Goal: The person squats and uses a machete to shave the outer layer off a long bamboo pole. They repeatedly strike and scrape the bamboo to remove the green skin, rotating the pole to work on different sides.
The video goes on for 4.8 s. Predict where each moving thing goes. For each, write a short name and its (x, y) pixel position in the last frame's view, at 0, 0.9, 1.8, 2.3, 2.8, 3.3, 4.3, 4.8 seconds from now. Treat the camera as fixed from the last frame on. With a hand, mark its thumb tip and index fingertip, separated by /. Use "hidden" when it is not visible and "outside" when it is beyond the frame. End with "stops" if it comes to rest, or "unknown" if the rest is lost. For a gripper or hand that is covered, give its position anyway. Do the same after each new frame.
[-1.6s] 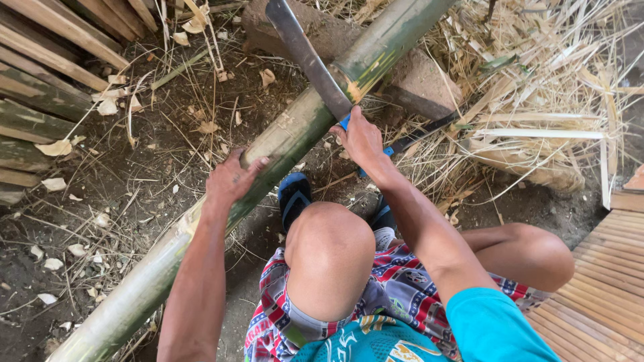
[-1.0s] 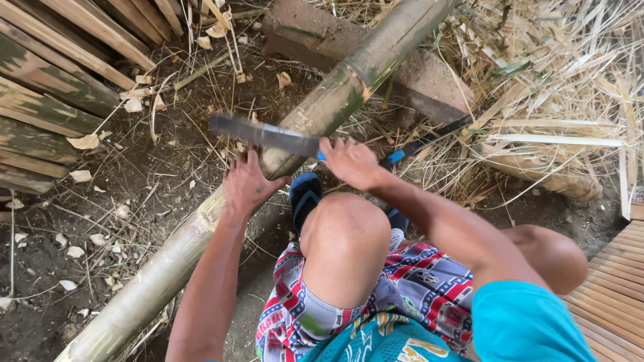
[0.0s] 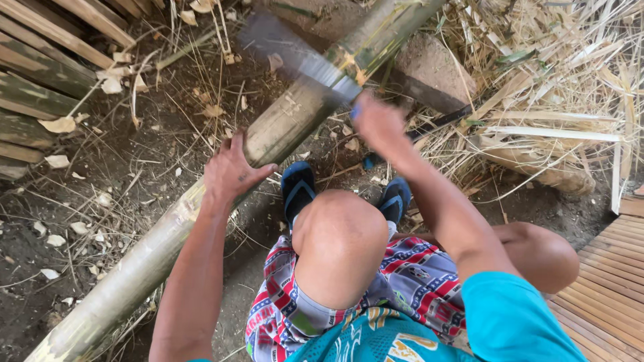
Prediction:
long bamboo pole: (257, 153) (256, 154) (263, 165) (267, 164) (264, 167) (263, 165) (263, 151) (262, 153)
machete with blue handle: (324, 74) (324, 73) (382, 53) (373, 50) (386, 47) (369, 58) (296, 128) (336, 58)
left hand: (274, 170)/(240, 128) (268, 170)/(236, 131) (282, 181)/(247, 140) (285, 182)/(248, 140) (283, 184)/(249, 142) (282, 182)/(247, 140) (280, 172)/(247, 139) (279, 172)/(242, 134)
right hand: (355, 126)/(358, 116) (360, 108)/(364, 107) (390, 94)/(399, 89) (386, 97)/(393, 85) (400, 95)/(410, 85) (373, 102)/(390, 98) (343, 138)/(339, 124) (370, 97)/(372, 87)

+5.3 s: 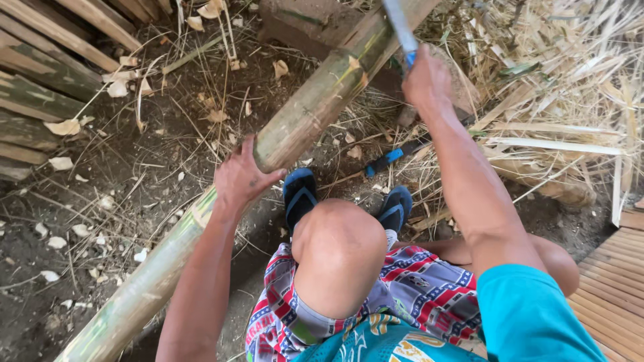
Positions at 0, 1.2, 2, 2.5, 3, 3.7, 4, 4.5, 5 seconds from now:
long bamboo pole: (266, 158) (260, 155) (276, 167) (274, 166) (280, 169) (282, 169) (287, 167) (290, 170) (271, 159)
machete with blue handle: (402, 30) (321, 84) (301, 139) (371, 51) (348, 72) (322, 106) (348, 81) (380, 56) (320, 84)
left hand: (285, 174)/(249, 132) (274, 171)/(238, 136) (288, 188)/(256, 141) (288, 188)/(258, 139) (292, 190)/(259, 144) (297, 192)/(266, 144) (298, 194)/(266, 147) (296, 192)/(268, 149) (280, 178)/(250, 139)
right hand: (411, 72)/(414, 67) (363, 109)/(363, 114) (351, 143)/(347, 138) (403, 96)/(403, 88) (383, 112)/(385, 102) (368, 134)/(366, 117) (385, 120)/(384, 105) (387, 101)/(409, 96) (334, 125)/(353, 112)

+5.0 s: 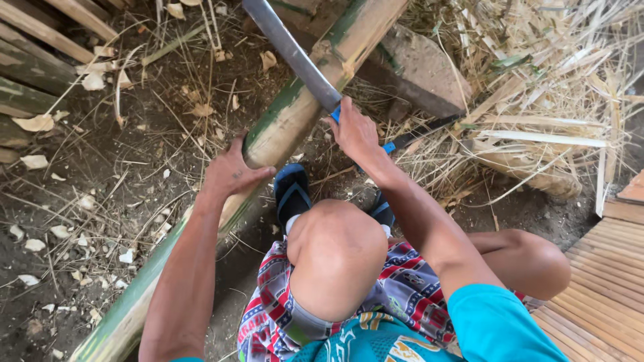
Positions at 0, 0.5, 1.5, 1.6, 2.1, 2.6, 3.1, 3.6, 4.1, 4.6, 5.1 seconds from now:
machete with blue handle: (312, 77) (284, 131) (347, 45) (377, 31) (318, 65) (312, 69) (285, 132) (312, 94) (361, 50) (340, 54) (360, 49)
left hand: (271, 174)/(239, 133) (266, 178)/(232, 139) (272, 177)/(235, 135) (273, 178)/(236, 136) (276, 180)/(238, 140) (278, 181)/(240, 140) (276, 181)/(237, 142) (277, 176)/(239, 138) (277, 180)/(239, 140) (278, 185)/(243, 147) (284, 177)/(241, 142)
right hand: (326, 119)/(345, 106) (332, 133)/(331, 129) (371, 89)/(378, 77) (379, 77)/(388, 66) (354, 108)/(355, 94) (355, 113)/(356, 103) (333, 138)/(326, 129) (362, 115)/(359, 109) (387, 100)/(393, 89) (373, 96)/(375, 87) (387, 100)/(391, 90)

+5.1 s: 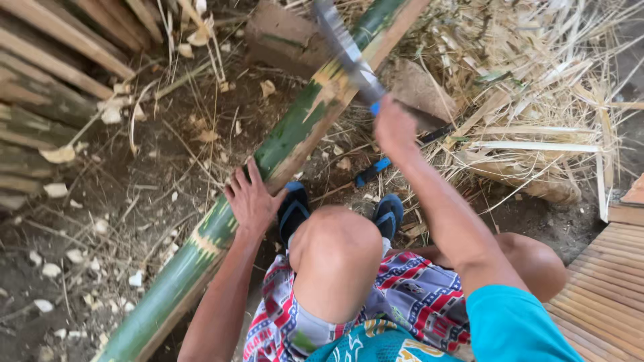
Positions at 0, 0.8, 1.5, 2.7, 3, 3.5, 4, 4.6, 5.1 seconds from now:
long bamboo pole: (264, 174) (279, 128) (288, 124) (269, 160) (269, 161) (271, 168) (267, 169) (266, 169) (258, 169)
machete with blue handle: (357, 68) (364, 70) (384, 53) (307, 105) (329, 95) (310, 114) (304, 128) (389, 55) (334, 84)
left hand: (288, 190)/(247, 157) (338, 113)/(317, 59) (343, 95)/(310, 64) (232, 166)/(225, 181) (283, 180)/(256, 144) (290, 183)/(257, 147) (287, 184)/(254, 148) (286, 186)/(253, 148) (279, 182)/(247, 150)
right hand: (384, 115)/(388, 105) (368, 113)/(387, 105) (379, 102)/(395, 102) (323, 146)/(343, 129) (338, 140)/(357, 127) (333, 148)/(348, 135) (352, 144)/(358, 136) (393, 101)/(400, 96) (363, 129)/(367, 123)

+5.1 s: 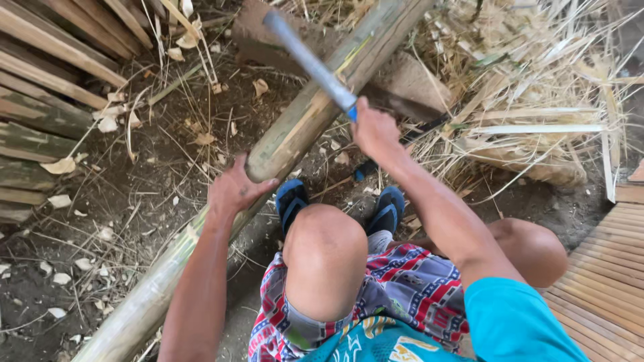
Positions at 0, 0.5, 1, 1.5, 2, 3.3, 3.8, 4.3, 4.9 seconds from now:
long bamboo pole: (258, 171) (259, 166) (260, 164) (268, 168) (268, 169) (267, 166) (266, 171) (265, 172) (271, 175)
machete with blue handle: (327, 80) (301, 129) (364, 59) (338, 85) (334, 79) (322, 83) (363, 58) (367, 52) (313, 112)
left hand: (279, 183)/(246, 153) (277, 180)/(244, 150) (280, 182)/(245, 148) (281, 188)/(252, 147) (287, 189)/(250, 150) (283, 187)/(249, 154) (282, 187)/(248, 149) (283, 189)/(248, 152) (290, 194)/(252, 156)
right hand: (360, 123)/(364, 117) (350, 143)/(344, 130) (391, 107)/(398, 98) (349, 130)/(368, 119) (353, 119)/(365, 107) (356, 121)/(362, 113) (369, 104)/(379, 97) (383, 98)/(394, 88) (352, 140)/(358, 126)

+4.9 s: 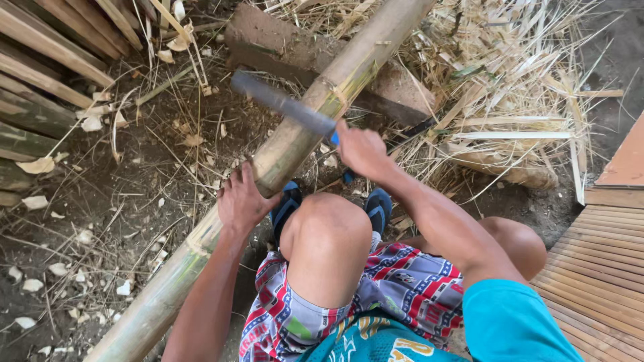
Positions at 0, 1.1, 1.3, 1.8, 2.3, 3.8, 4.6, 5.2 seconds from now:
long bamboo pole: (262, 177) (257, 168) (257, 170) (256, 174) (255, 164) (259, 173) stops
machete with blue handle: (305, 116) (307, 98) (279, 129) (280, 154) (280, 139) (282, 150) (313, 88) (284, 148)
left hand: (281, 196)/(243, 158) (277, 192)/(238, 155) (277, 190)/(239, 155) (277, 190)/(237, 153) (271, 187)/(237, 153) (276, 193)/(238, 157) stops
right hand: (343, 144)/(349, 131) (331, 134)/(343, 121) (307, 157)/(318, 145) (327, 160)/(326, 154) (330, 153)/(329, 144) (328, 158)/(327, 150) (354, 121)/(353, 106) (332, 152)/(329, 146)

